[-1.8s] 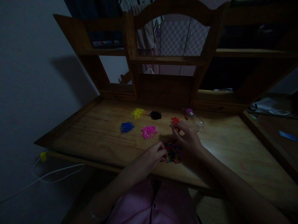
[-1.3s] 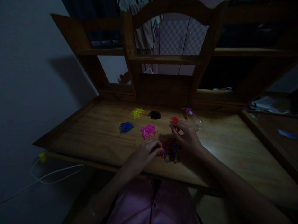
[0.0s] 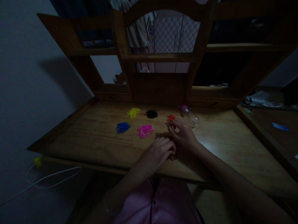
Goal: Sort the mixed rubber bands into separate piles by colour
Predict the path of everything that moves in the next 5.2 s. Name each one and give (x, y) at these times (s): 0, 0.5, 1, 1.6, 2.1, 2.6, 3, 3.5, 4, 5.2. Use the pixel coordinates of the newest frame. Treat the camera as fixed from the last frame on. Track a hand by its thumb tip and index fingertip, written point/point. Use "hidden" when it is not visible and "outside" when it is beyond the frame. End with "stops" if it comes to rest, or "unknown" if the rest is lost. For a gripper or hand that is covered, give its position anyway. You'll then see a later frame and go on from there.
red rubber band: hidden hidden hidden (162, 130) (159, 133) (163, 126) (167, 122) hidden hidden hidden
left hand: (175, 151)/(175, 153) (177, 152)/(180, 153) (180, 150)/(187, 150) (160, 131)/(160, 130) (158, 135)/(158, 132) (144, 129)/(146, 126) (146, 128)/(148, 125) (153, 144)/(158, 139) (146, 150)/(150, 146) (169, 140)/(169, 137)
right hand: (170, 126)/(167, 127) (171, 126)/(168, 126) (172, 124)/(168, 124) (164, 132)/(161, 129) (163, 135)/(161, 136) (166, 126)/(166, 128) (170, 124)/(169, 125) (171, 126)/(169, 125) (178, 146)/(175, 143) (171, 142)/(170, 141)

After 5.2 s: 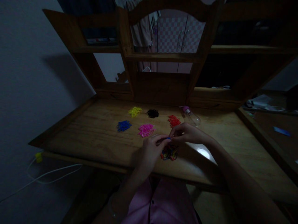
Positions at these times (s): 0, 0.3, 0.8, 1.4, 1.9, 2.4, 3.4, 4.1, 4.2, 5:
blue rubber band: (169, 138) (167, 139) (161, 138) (154, 144) (153, 144) (153, 144) (153, 143) (163, 138) (164, 138) (150, 131)
left hand: (170, 140)/(170, 137) (166, 139)/(167, 137) (160, 138)/(160, 137) (154, 143)/(153, 143) (153, 144)/(152, 143) (152, 143)/(152, 143) (153, 142)/(152, 142) (162, 138)/(162, 135) (164, 138)/(164, 134) (148, 132)/(148, 130)
right hand: (172, 142)/(171, 141) (171, 144)/(169, 140) (173, 141)/(172, 140) (169, 136)/(168, 133) (168, 138)/(169, 137) (169, 141)/(169, 140) (168, 141)/(168, 141) (167, 140)/(167, 141) (167, 140)/(165, 141) (169, 129)/(165, 129)

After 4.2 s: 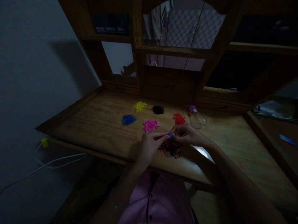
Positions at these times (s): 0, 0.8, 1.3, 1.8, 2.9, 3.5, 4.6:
blue rubber band: (169, 135) (156, 127) (127, 121) hidden hidden hidden hidden
pink rubber band: hidden hidden hidden hidden (160, 144) (159, 141) (150, 122)
left hand: (170, 136)/(170, 132) (153, 127)/(153, 126) (128, 120)/(127, 119) (132, 122)/(133, 121) (159, 145)/(157, 143) (158, 142)/(157, 141) (149, 126)/(152, 123)
right hand: (173, 138)/(170, 138) (176, 127)/(171, 126) (176, 127)/(172, 129) stops

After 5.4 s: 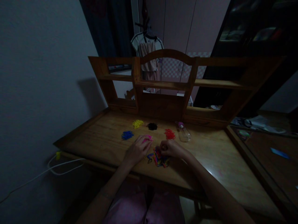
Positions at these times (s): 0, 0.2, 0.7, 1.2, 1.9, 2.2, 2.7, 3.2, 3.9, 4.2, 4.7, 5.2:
blue rubber band: hidden hidden hidden hidden hidden hidden (162, 147) (154, 147) (127, 135) hidden hidden hidden
left hand: (150, 144)/(153, 143) (151, 146)/(155, 143) (148, 146)/(153, 144) (148, 144)/(151, 142) (149, 143)/(152, 141) (149, 143)/(153, 142) (150, 147)/(153, 147) (149, 149)/(153, 147) (127, 136)/(128, 135) (135, 142)/(137, 136) (150, 155)/(153, 154) (151, 154)/(151, 154)
right hand: (162, 152)/(162, 150) (161, 148)/(161, 149) (160, 147)/(160, 145) (164, 153)/(161, 150) (165, 151)/(162, 150) (166, 153)/(163, 151) (164, 150)/(162, 148) (156, 150)/(155, 148) (163, 141)/(162, 144) (162, 139)/(162, 142) (163, 139)/(162, 142) (167, 159)/(165, 155)

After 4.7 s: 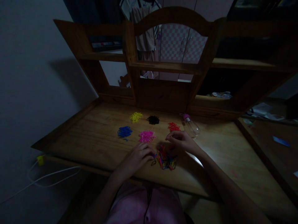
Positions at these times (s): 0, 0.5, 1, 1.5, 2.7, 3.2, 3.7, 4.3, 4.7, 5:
blue rubber band: hidden hidden (157, 149) (153, 147) (155, 149) (156, 148) (156, 148) (164, 139) stops
left hand: (153, 156)/(156, 155) (155, 155)/(155, 155) (154, 152)/(158, 149) (150, 149)/(154, 146) (154, 152)/(156, 149) (153, 151)/(156, 149) (153, 151)/(156, 148) (165, 142)/(166, 137) (164, 142)/(166, 136) (163, 144)/(165, 137)
right hand: (169, 138)/(167, 141) (174, 161)/(171, 155) (173, 157)/(171, 155) (175, 159)/(173, 157) (176, 160)/(176, 163) (170, 161)/(168, 158) (171, 155)/(169, 154) (167, 141)/(167, 141) (167, 142)/(164, 142) (168, 142)/(164, 146)

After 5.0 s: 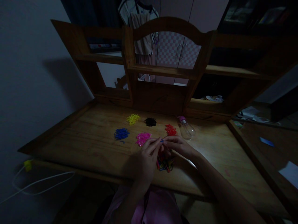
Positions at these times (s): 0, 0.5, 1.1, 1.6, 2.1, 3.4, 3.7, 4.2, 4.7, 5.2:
blue rubber band: (162, 141) (164, 147) (161, 148) (118, 131) hidden hidden hidden hidden hidden hidden
left hand: (160, 145)/(163, 138) (161, 150)/(168, 143) (158, 149)/(163, 150) (118, 131)/(118, 129) (127, 136)/(130, 133) (153, 156)/(155, 156) stops
right hand: (165, 143)/(162, 148) (166, 148)/(163, 148) (175, 141)/(170, 146) (181, 126)/(180, 130) (180, 127)/(179, 131) (166, 149)/(158, 146) (166, 148)/(159, 145) (163, 150)/(158, 146) (161, 151)/(158, 150) (161, 150)/(159, 151)

